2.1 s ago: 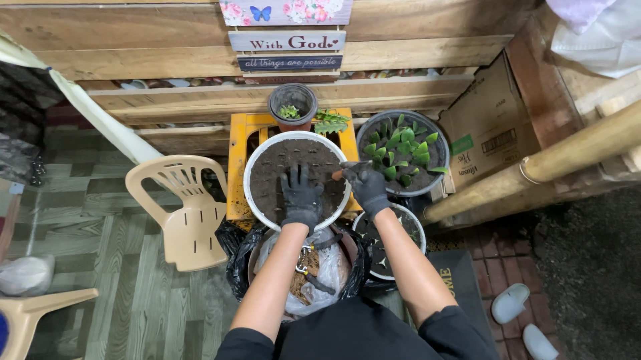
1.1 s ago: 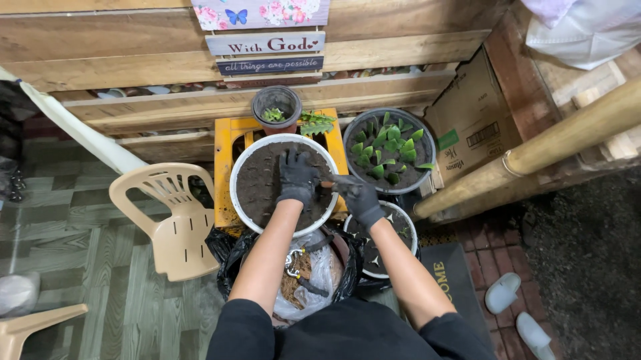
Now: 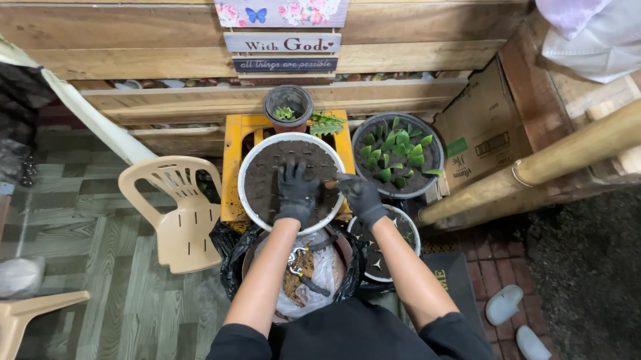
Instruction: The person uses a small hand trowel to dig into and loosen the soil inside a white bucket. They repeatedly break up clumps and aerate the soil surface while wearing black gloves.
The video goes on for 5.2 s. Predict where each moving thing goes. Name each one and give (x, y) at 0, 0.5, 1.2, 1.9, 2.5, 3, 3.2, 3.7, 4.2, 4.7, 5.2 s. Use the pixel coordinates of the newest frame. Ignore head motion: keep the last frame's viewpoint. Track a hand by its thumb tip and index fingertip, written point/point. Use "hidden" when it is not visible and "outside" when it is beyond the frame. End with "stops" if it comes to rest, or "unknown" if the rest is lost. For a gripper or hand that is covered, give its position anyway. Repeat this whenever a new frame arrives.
orange-handled knife-like trowel: (344, 183) (355, 169) (349, 161) (321, 165) (308, 163) (313, 158) (309, 156) (305, 156) (297, 160) (315, 163) (323, 169)
left hand: (314, 191)/(318, 183) (325, 182)/(325, 179) (315, 174)/(312, 168) (272, 196)/(275, 179) stops
right hand: (342, 186)/(339, 183) (347, 170)/(345, 167) (345, 162)/(344, 155) (314, 169)/(313, 167) (305, 167)/(304, 165) (308, 161)/(306, 161) (303, 157)/(303, 151) (298, 158)/(292, 159) (296, 164)/(289, 162) (310, 167)/(309, 164) (319, 173)/(317, 167)

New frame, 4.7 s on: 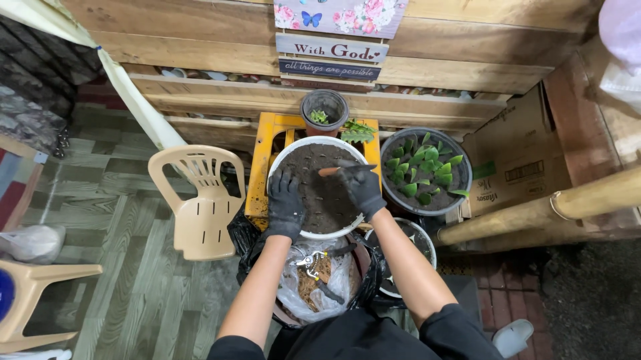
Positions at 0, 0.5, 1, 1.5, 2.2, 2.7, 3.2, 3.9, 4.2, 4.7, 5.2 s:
orange-handled knife-like trowel: (346, 169) (353, 176) (353, 183) (343, 186) (359, 175) (338, 171) (315, 158) (335, 149) (317, 151) (320, 152) (321, 159)
left hand: (297, 194)/(296, 176) (299, 197)/(298, 180) (315, 187)/(316, 184) (314, 183)/(316, 185) (317, 188)/(319, 183) (289, 181)/(290, 171) (284, 180)/(284, 167) (295, 186)/(298, 172) stops
right hand: (340, 173)/(339, 170) (348, 179)/(346, 173) (348, 187)/(346, 177) (338, 190)/(332, 180) (355, 173)/(350, 167) (337, 175)/(334, 173) (311, 163)/(308, 156) (334, 154)/(331, 148) (313, 157)/(306, 155) (316, 157)/(314, 149) (317, 162)/(317, 157)

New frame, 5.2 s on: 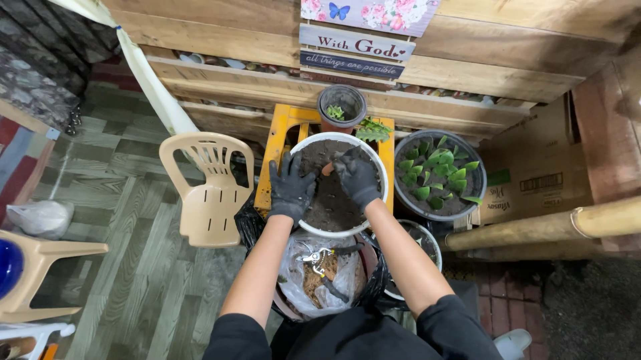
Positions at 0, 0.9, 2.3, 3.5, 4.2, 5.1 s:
orange-handled knife-like trowel: (340, 161) (324, 150) (347, 164) (329, 154) (328, 148) (325, 142)
left hand: (311, 186)/(313, 176) (310, 185)/(307, 167) (286, 172)/(278, 161) (303, 161)/(305, 155) (300, 164)/(303, 157) (304, 163)/(300, 149)
right hand: (336, 164)/(336, 159) (321, 155)/(317, 152) (342, 167)/(340, 159) (325, 157)/(328, 154) (323, 150)/(323, 143) (318, 144)/(318, 137)

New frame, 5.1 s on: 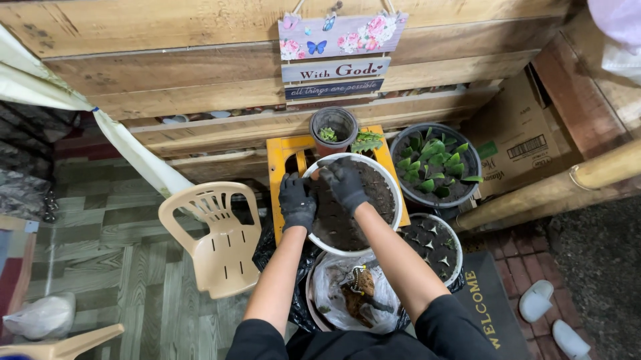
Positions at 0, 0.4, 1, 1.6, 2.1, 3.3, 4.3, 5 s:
orange-handled knife-like trowel: (329, 168) (332, 167) (327, 184) (339, 176) (336, 170) (323, 182) (335, 180) (352, 175)
left hand: (311, 192)/(304, 179) (309, 192)/(308, 181) (306, 190)/(309, 185) (308, 192)/(310, 183) (309, 192)/(310, 184) (296, 184)/(298, 183) (307, 192)/(308, 186) (304, 186)/(303, 180)
right hand: (323, 171)/(320, 164) (325, 172)/(325, 164) (320, 190)/(316, 188) (331, 179)/(332, 172) (328, 175)/(331, 175) (318, 192)/(321, 192) (330, 183)/(335, 183) (343, 176)/(341, 175)

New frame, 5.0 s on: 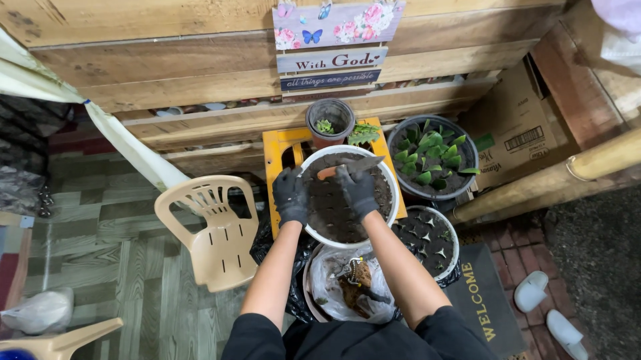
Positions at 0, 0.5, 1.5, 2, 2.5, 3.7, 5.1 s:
orange-handled knife-like trowel: (349, 167) (322, 175) (344, 186) (327, 187) (326, 181) (414, 224) (362, 206)
left hand: (300, 178)/(298, 173) (294, 180)/(292, 170) (303, 194)/(298, 190) (301, 194)/(298, 192) (289, 187)/(295, 193) (311, 212)/(311, 197) (308, 206)/(322, 194)
right hand: (339, 168)/(337, 167) (315, 179)/(315, 176) (338, 186)/(334, 177) (319, 192)/(320, 182) (319, 184)/(319, 174) (411, 222)/(400, 213) (363, 210)/(346, 197)

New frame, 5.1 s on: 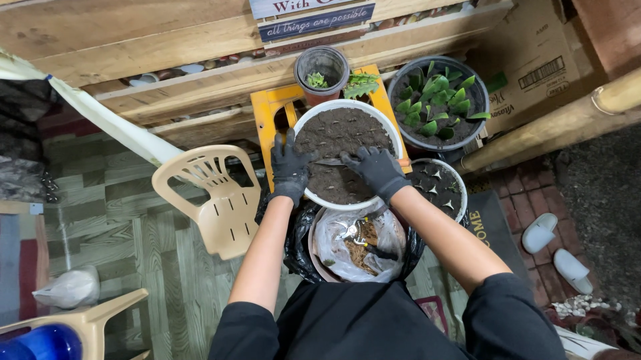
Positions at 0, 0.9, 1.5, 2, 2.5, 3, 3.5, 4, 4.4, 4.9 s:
orange-handled knife-like trowel: (359, 162) (364, 163) (355, 136) (326, 149) (324, 142) (328, 150) (394, 141) (393, 147) (393, 149) (411, 150)
left hand: (302, 168)/(316, 154) (310, 161)/(315, 156) (304, 163)/(303, 157) (304, 168)/(304, 159) (301, 169)/(303, 160) (302, 168)/(305, 160) (319, 161)/(320, 154) (324, 159)/(323, 155) (328, 159)/(327, 156) (340, 157)/(340, 155)
right hand: (360, 167)/(342, 154) (363, 168)/(347, 159) (352, 141)/(349, 131) (322, 156)/(321, 146) (319, 147)/(323, 137) (322, 156)/(326, 150) (381, 142)/(379, 138) (380, 149)/(381, 147) (380, 152)/(379, 149) (409, 145)/(399, 140)

